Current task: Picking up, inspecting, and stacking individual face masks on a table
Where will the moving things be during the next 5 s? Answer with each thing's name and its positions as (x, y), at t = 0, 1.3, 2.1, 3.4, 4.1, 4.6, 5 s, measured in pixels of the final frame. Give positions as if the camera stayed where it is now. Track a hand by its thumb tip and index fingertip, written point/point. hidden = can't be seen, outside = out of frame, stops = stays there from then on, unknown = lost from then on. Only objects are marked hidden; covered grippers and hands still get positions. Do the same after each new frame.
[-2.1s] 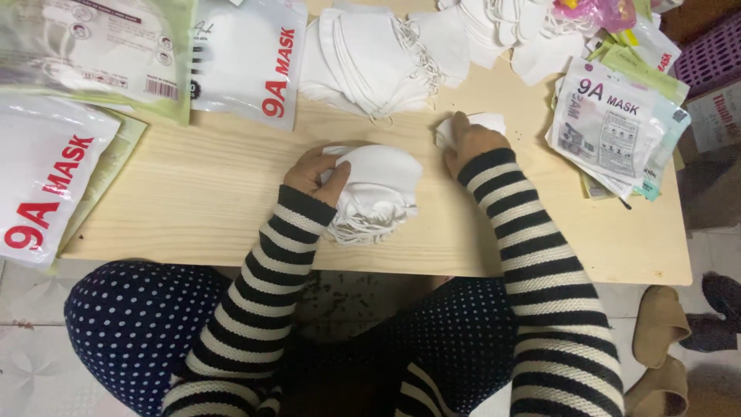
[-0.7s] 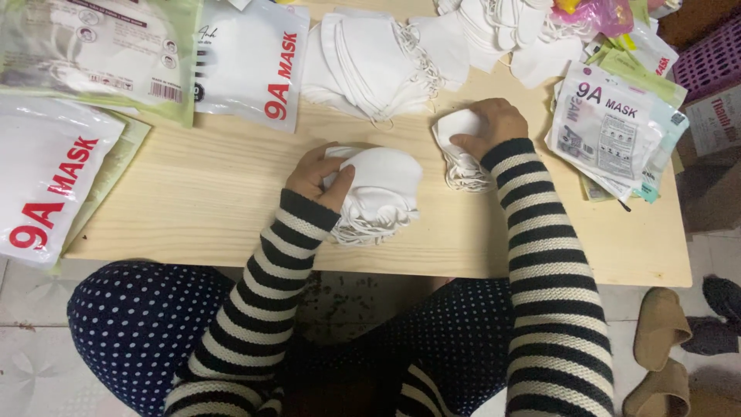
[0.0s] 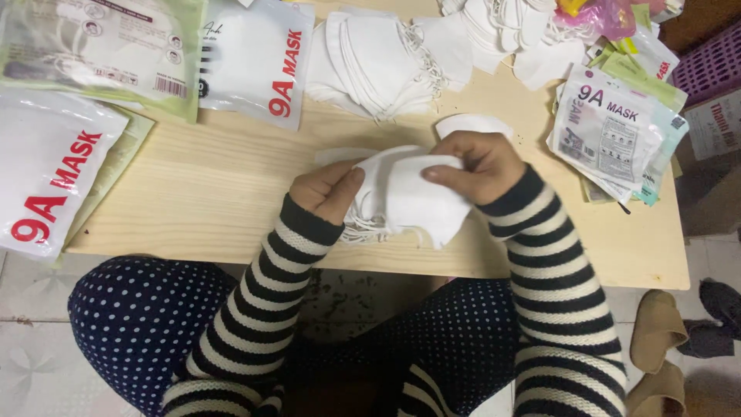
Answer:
stack of white face masks: (359, 214) (359, 204) (362, 77) (370, 76) stops
stack of white face masks: (376, 174) (271, 129) (355, 191) (378, 201) (370, 205) (368, 198) (377, 197)
white folded face mask: (426, 199) (279, 135) (357, 191) (380, 199) hidden hidden hidden
white folded face mask: (475, 127) (475, 127) hidden (465, 141) (377, 196) (372, 192) (380, 192)
left hand: (362, 170)/(372, 161) (184, 132)/(201, 123) (318, 155)/(333, 162) (351, 164)/(356, 165) (352, 152)/(360, 155) (345, 151)/(352, 154) (351, 159)/(358, 157)
right hand: (422, 175)/(424, 165) (354, 193)/(356, 155) (380, 78)/(412, 25) (485, 121)/(489, 111) (374, 166)/(382, 164) (380, 161)/(389, 162) (407, 143)/(412, 142)

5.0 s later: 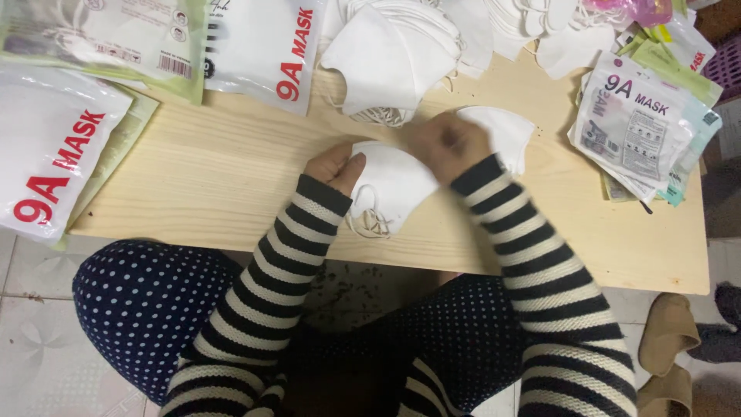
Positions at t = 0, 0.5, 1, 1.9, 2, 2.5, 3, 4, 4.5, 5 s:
white folded face mask: (504, 133) (482, 132) (483, 140) (398, 192) (397, 191) (399, 189) (397, 189) hidden hidden hidden
white folded face mask: hidden hidden hidden (496, 138) (496, 138) (496, 138) (488, 138) (420, 179) (399, 182) (406, 184)
left hand: (362, 149)/(369, 147) (365, 152)/(367, 145) (367, 149)/(365, 143) (372, 149)/(379, 146) (376, 158)/(381, 149) (367, 159)/(370, 152) (368, 158)/(368, 151) (357, 149)/(360, 142) (363, 145)/(366, 140) (368, 145)/(369, 136)
right hand: (421, 133)/(427, 133) (471, 137)/(496, 105) (495, 130)/(502, 119) (393, 177)/(404, 171) (392, 178)/(402, 171) (480, 140)/(505, 104) (482, 137)/(505, 107) (420, 152)/(428, 141) (403, 157)/(411, 150) (479, 135)/(508, 96)

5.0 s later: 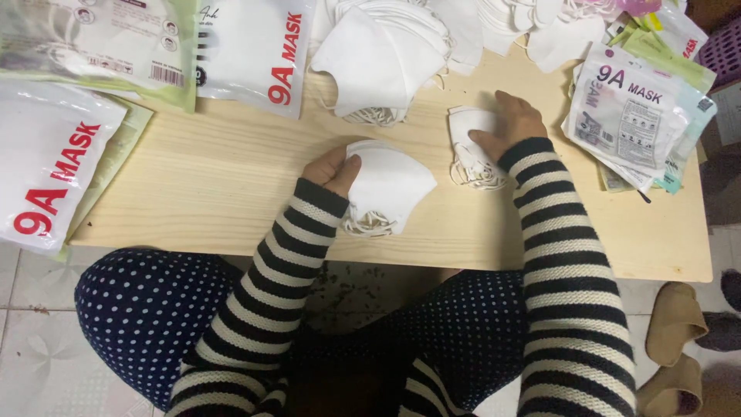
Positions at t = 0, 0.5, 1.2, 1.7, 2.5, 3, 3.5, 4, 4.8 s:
white folded face mask: (475, 133) (479, 137) (478, 140) (472, 131) (394, 187) (393, 187) (388, 188) (384, 186) hidden
white folded face mask: hidden hidden hidden hidden (481, 136) (481, 136) (474, 139) (473, 125) (385, 183)
right hand: (470, 134)/(498, 93) (478, 130)/(493, 112) (494, 122)/(500, 106) (507, 101)/(505, 97) (397, 159)/(399, 150) (477, 140)/(491, 110) (495, 127)/(501, 118) (513, 101)/(515, 96) (402, 165)/(406, 157)

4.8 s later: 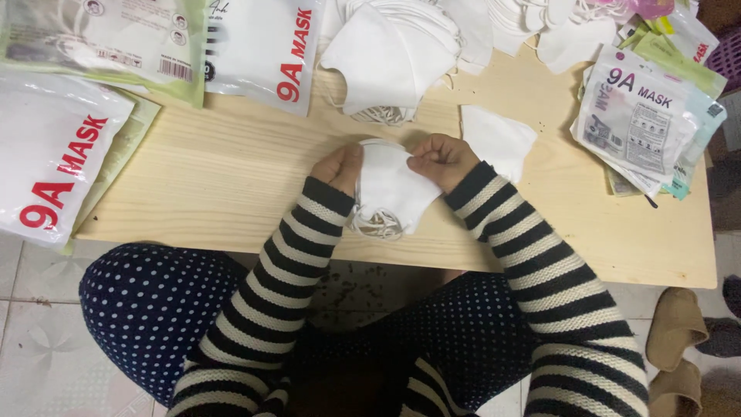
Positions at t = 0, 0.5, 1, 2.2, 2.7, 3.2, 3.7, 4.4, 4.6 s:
white folded face mask: (499, 137) (499, 137) (481, 139) (399, 190) (400, 188) (404, 183) (410, 201) (398, 188) (399, 187)
left hand: (361, 144)/(368, 140) (376, 152)/(373, 140) (375, 151)/(371, 141) (382, 158)/(378, 145) (379, 157)/(375, 145) (370, 152)/(373, 141) (366, 146)/(371, 140) (372, 155)/(368, 134) (366, 157)/(356, 122)
right hand: (408, 165)/(412, 158) (475, 136)/(502, 100) (485, 133)/(502, 118) (400, 160)/(409, 151) (405, 155)/(401, 138) (432, 169)/(419, 154) (412, 176)/(432, 183) (480, 132)/(493, 106) (482, 142)/(512, 107)

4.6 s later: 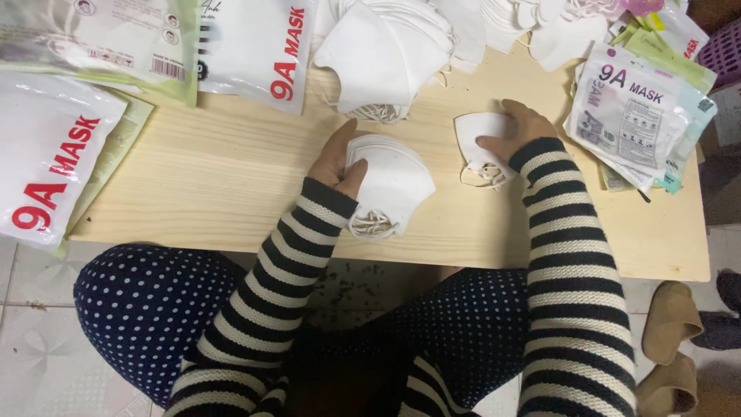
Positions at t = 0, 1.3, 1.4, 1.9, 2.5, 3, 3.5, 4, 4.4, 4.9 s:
stack of white face masks: (388, 184) (372, 191) (374, 194) (378, 194) (373, 203) (373, 189) (373, 176) (395, 142) (412, 109) (404, 107)
small bunch of white face masks: (482, 140) (419, 170) (411, 174) (402, 170) (381, 162) (397, 188) (289, 122) (292, 124) (348, 163) (358, 174)
white folded face mask: hidden hidden hidden hidden (445, 183) (406, 187) (293, 123) (299, 125) (353, 165) (365, 174)
left hand: (361, 156)/(350, 121) (362, 141)/(371, 146) (368, 150)/(367, 149) (354, 150)/(351, 145) (347, 141)/(359, 125) (368, 158)/(376, 139) (291, 96)/(297, 86) (261, 103)/(273, 93) (297, 128)/(314, 116) (334, 144)/(351, 139)
right hand: (476, 140)/(506, 105) (433, 143)/(438, 124) (427, 146)/(432, 130) (429, 149)/(434, 137) (455, 144)/(459, 129) (415, 152)/(418, 144) (369, 176)/(381, 130) (401, 146)/(414, 104) (421, 111)/(438, 70) (441, 94)/(449, 97)

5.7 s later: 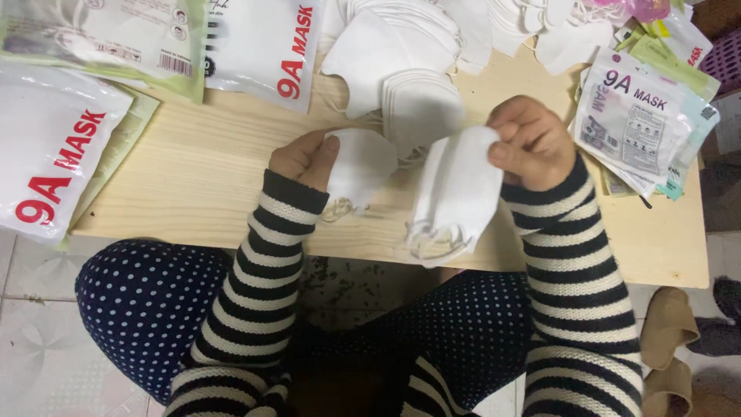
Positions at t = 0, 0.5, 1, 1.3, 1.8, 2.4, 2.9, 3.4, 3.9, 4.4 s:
small bunch of white face masks: (359, 168) (373, 186) (361, 182) (362, 180) (377, 186) (384, 187) (384, 188) (384, 188) (383, 188) (379, 182)
white folded face mask: (461, 191) (393, 181) (392, 160) (407, 186) (389, 186) (390, 185) (390, 186) (388, 186) (388, 185) (384, 179)
white folded face mask: hidden hidden hidden hidden (422, 116) (422, 116) (422, 116) (418, 121) (416, 123) (451, 116)
left hand: (340, 126)/(345, 125) (348, 136)/(363, 141) (343, 146)/(353, 150) (344, 145)/(354, 146) (377, 156)/(373, 148) (378, 152)/(368, 156) (366, 153)/(373, 152) (378, 157)/(371, 154) (370, 153)/(367, 154) (358, 156)/(371, 147)
right hand: (487, 149)/(490, 118) (408, 153)/(409, 138) (421, 135)/(425, 126) (414, 154)/(417, 143) (396, 160)/(399, 152) (437, 125)/(459, 96) (429, 130)/(442, 102) (421, 130)/(440, 105) (433, 118)/(439, 111) (485, 87)/(487, 90)

